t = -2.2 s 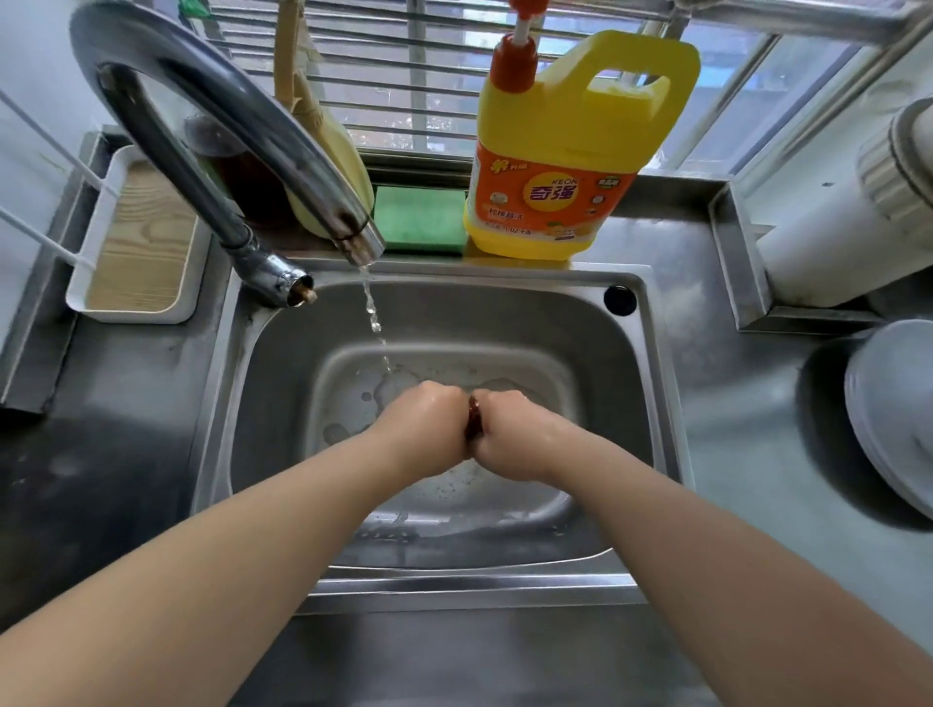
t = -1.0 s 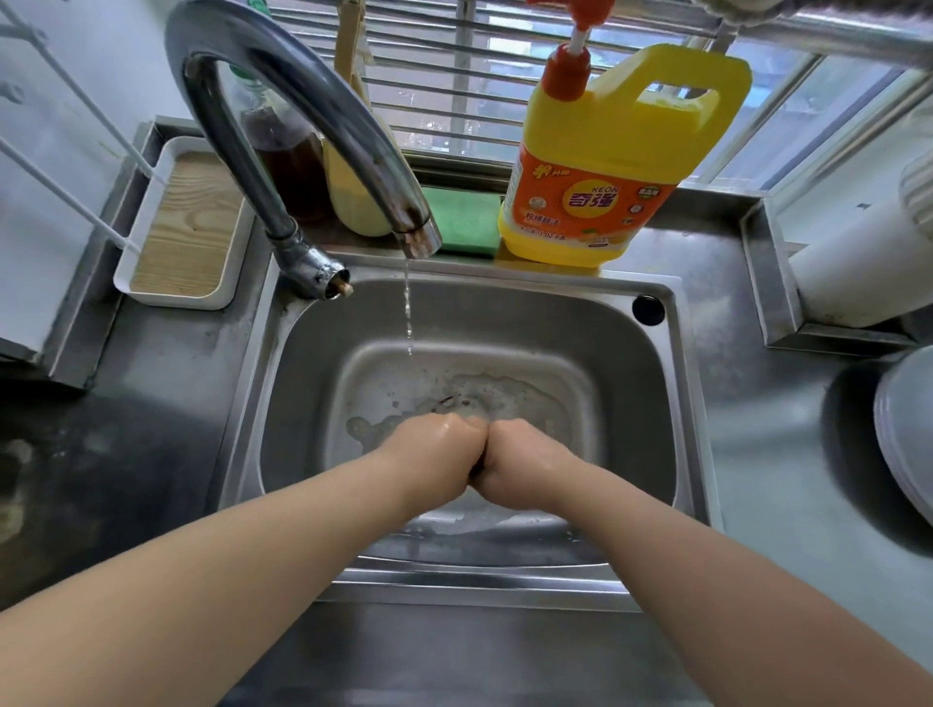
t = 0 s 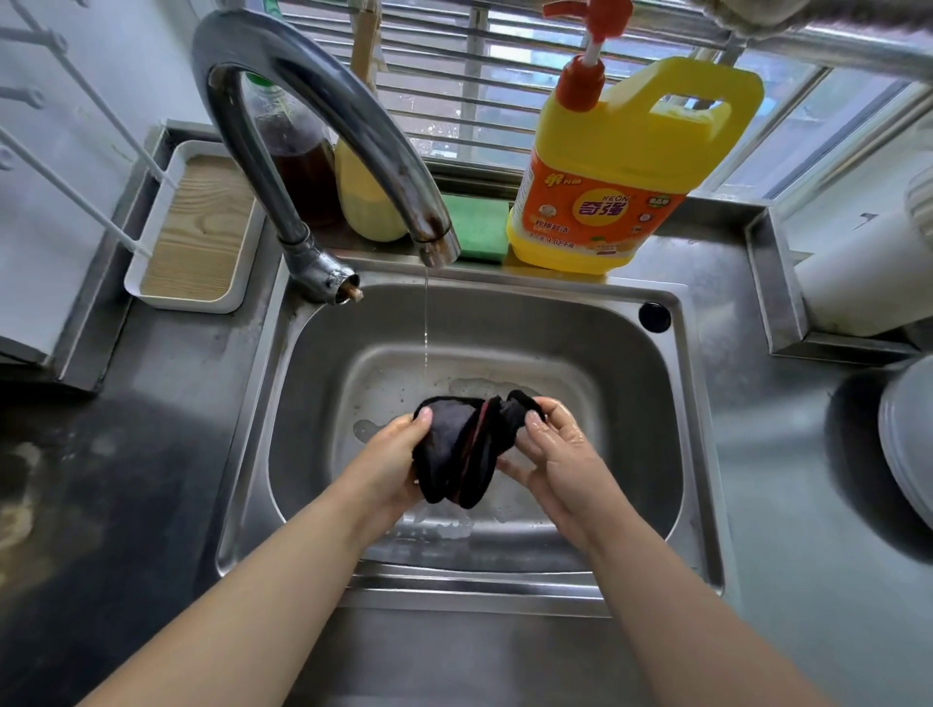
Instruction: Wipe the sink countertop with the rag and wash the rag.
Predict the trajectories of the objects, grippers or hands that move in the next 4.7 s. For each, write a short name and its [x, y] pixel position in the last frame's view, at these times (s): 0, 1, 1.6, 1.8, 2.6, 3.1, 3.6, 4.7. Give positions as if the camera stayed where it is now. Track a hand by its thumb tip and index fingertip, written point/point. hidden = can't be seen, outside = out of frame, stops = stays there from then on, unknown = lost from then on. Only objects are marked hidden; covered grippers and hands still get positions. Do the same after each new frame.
reddish-brown rag with black trim: [466, 445] [492, 438] [488, 436] [502, 445] [524, 384] [548, 381] [464, 479] [400, 499]
left hand: [437, 415]/[456, 421] [415, 432]/[421, 410] [407, 421]/[418, 408] [485, 394]/[511, 414] [316, 405]/[329, 406] [322, 428]/[333, 425] [445, 460]/[444, 452] [266, 415]/[278, 410]
right hand: [517, 415]/[512, 410] [571, 413]/[587, 411] [556, 425]/[547, 406] [486, 422]/[476, 431] [534, 373]/[530, 364] [562, 384]/[552, 357] [469, 494]/[444, 475] [422, 517]/[406, 519]

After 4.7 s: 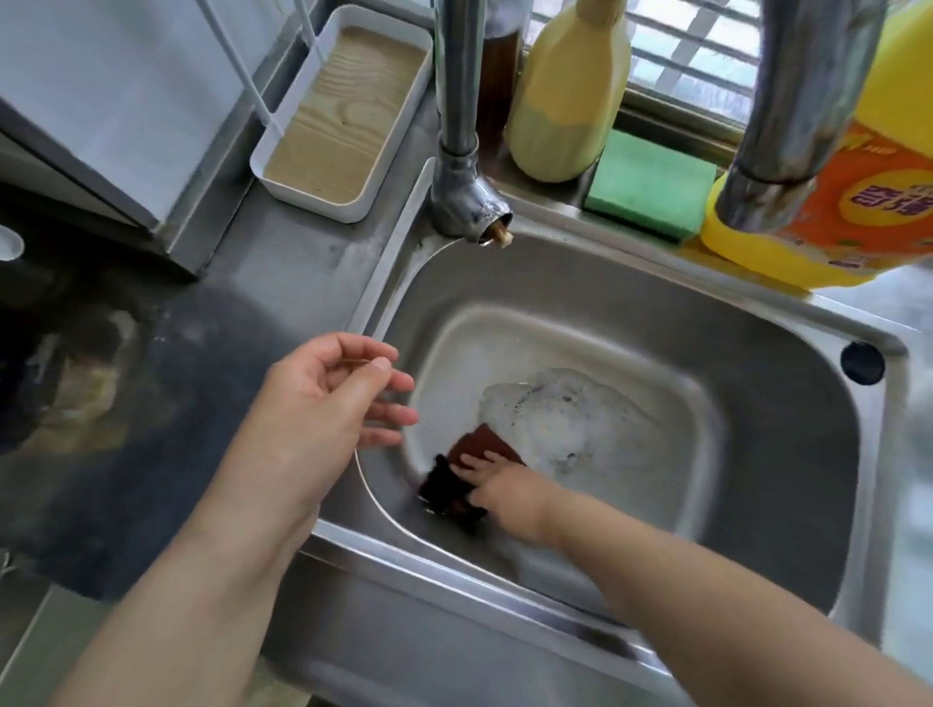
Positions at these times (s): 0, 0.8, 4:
reddish-brown rag with black trim: [466, 474] [650, 596] [477, 311]
left hand: [379, 359]/[396, 357] [390, 328]/[410, 327] [357, 368]/[379, 363]
right hand: [487, 501]/[467, 495] [645, 572]/[629, 577] [470, 341]/[467, 326]

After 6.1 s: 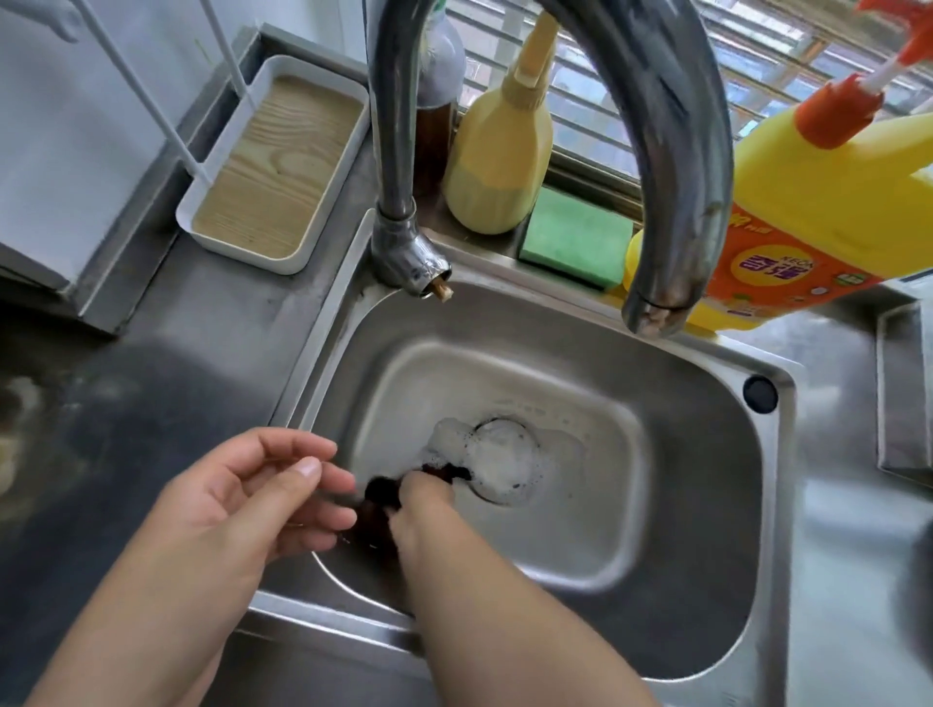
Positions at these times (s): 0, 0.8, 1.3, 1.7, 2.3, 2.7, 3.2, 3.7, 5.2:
reddish-brown rag with black trim: [391, 503] [396, 456] [407, 375] [518, 387] [457, 525] [418, 380] [472, 512] [445, 508] [540, 440]
left hand: [311, 459]/[338, 454] [342, 473]/[344, 465] [356, 472]/[378, 468] [395, 511]/[382, 497] [362, 488]/[386, 484] [288, 516]/[315, 490] [330, 515]/[357, 486] [358, 498]/[381, 494] [561, 466]/[543, 425]
right hand: [411, 473]/[399, 465] [386, 492]/[380, 478] [413, 412]/[411, 412] [520, 423]/[503, 390] [462, 527]/[452, 493] [406, 408]/[398, 387] [477, 506]/[471, 520] [444, 522]/[436, 501] [558, 407]/[537, 391]

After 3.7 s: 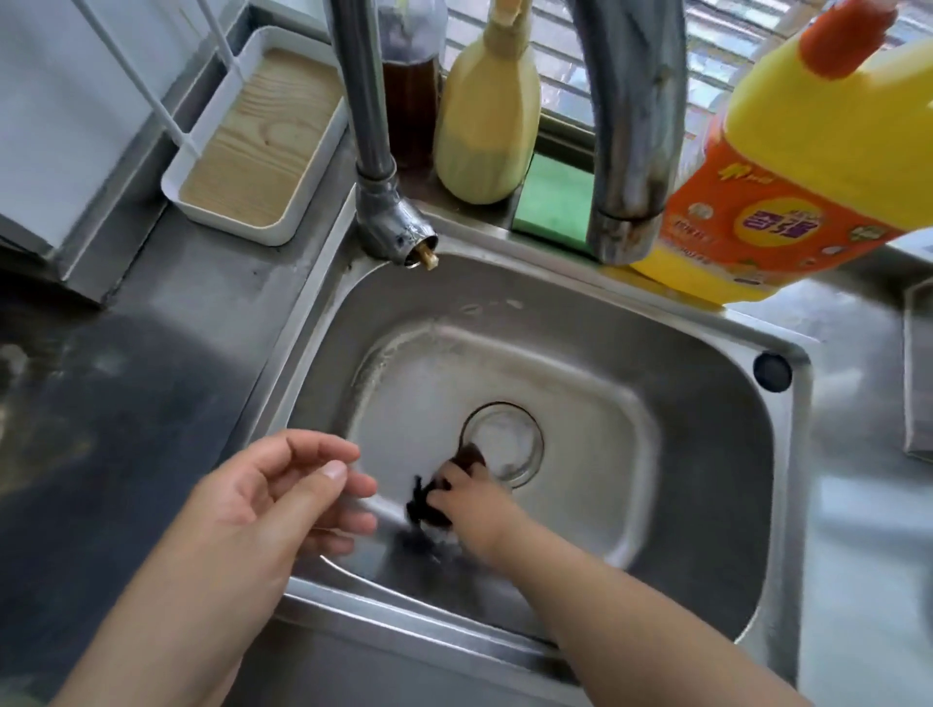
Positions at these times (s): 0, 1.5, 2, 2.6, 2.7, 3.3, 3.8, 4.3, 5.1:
reddish-brown rag with black trim: [442, 491] [530, 412] [529, 405] [522, 420] [519, 415] [502, 414] [530, 418] [500, 406] [531, 398]
left hand: [331, 463]/[354, 459] [550, 438]/[534, 397] [479, 380]/[502, 378] [503, 395]/[507, 401] [494, 387]/[502, 397] [521, 436]/[516, 404] [520, 351]/[560, 409] [547, 366]/[550, 392] [539, 362]/[566, 393]
right hand: [440, 506]/[433, 485] [549, 379]/[528, 363] [558, 394]/[539, 372] [560, 395]/[537, 378] [562, 373]/[529, 376] [534, 365]/[511, 372] [555, 356]/[541, 373] [540, 331]/[517, 382] [521, 374]/[513, 400]

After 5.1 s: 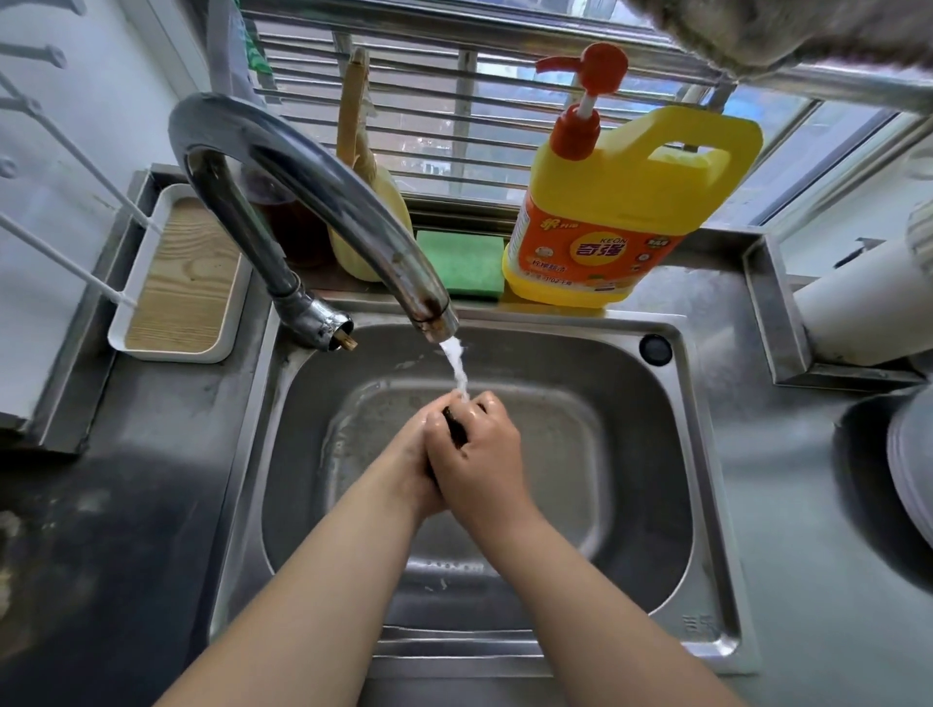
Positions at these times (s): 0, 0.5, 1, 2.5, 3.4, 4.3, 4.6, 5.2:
reddish-brown rag with black trim: [453, 431] [458, 436] [448, 434] hidden [437, 418] [485, 422] [492, 433] [474, 436]
left hand: [460, 398]/[479, 420] [441, 361]/[463, 391] [443, 388]/[483, 419] [444, 364]/[475, 399] [489, 359]/[459, 394] [349, 329]/[348, 341] [357, 327]/[366, 349] [334, 307]/[370, 337]
right hand: [433, 417]/[437, 437] [464, 367]/[452, 399] [419, 424]/[437, 436] [430, 369]/[457, 418] [397, 387]/[433, 423] [468, 400]/[474, 394] [478, 406]/[482, 404] [460, 406]/[466, 406]

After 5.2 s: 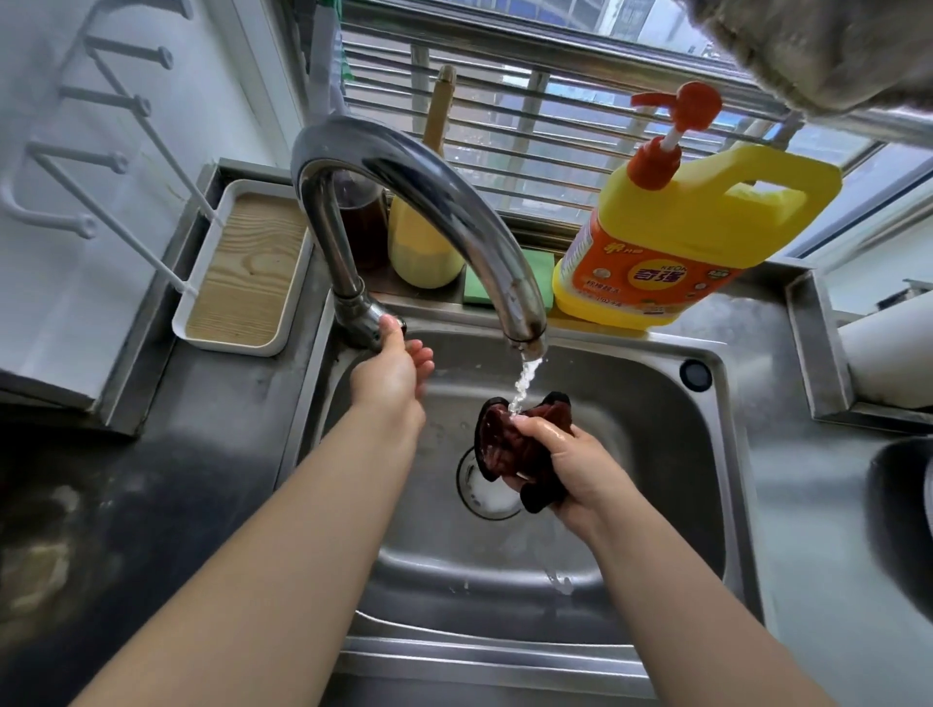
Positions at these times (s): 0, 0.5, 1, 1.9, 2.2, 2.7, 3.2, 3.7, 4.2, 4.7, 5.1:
reddish-brown rag with black trim: [520, 449] [483, 454] [488, 500] [537, 530] [504, 543] [508, 513] [512, 482] [516, 450] [528, 457] [533, 417] [526, 475]
left hand: [390, 312]/[422, 343] [477, 459]/[477, 444] [486, 486]/[461, 476] [521, 485]/[576, 532] [513, 577]/[517, 561] [521, 515]/[521, 529] [506, 464]/[509, 450] [522, 491]/[531, 474] [506, 443]/[506, 458] [551, 459]/[513, 414] [513, 454]/[520, 445]
right hand: [510, 418]/[512, 418] [510, 464]/[501, 442] [490, 529]/[496, 491] [529, 540]/[552, 524] [563, 607]/[549, 541] [532, 478]/[524, 449] [530, 486]/[539, 486] [540, 469]/[515, 385] [547, 456]/[550, 467] [538, 465]/[529, 407] [555, 462]/[557, 427]

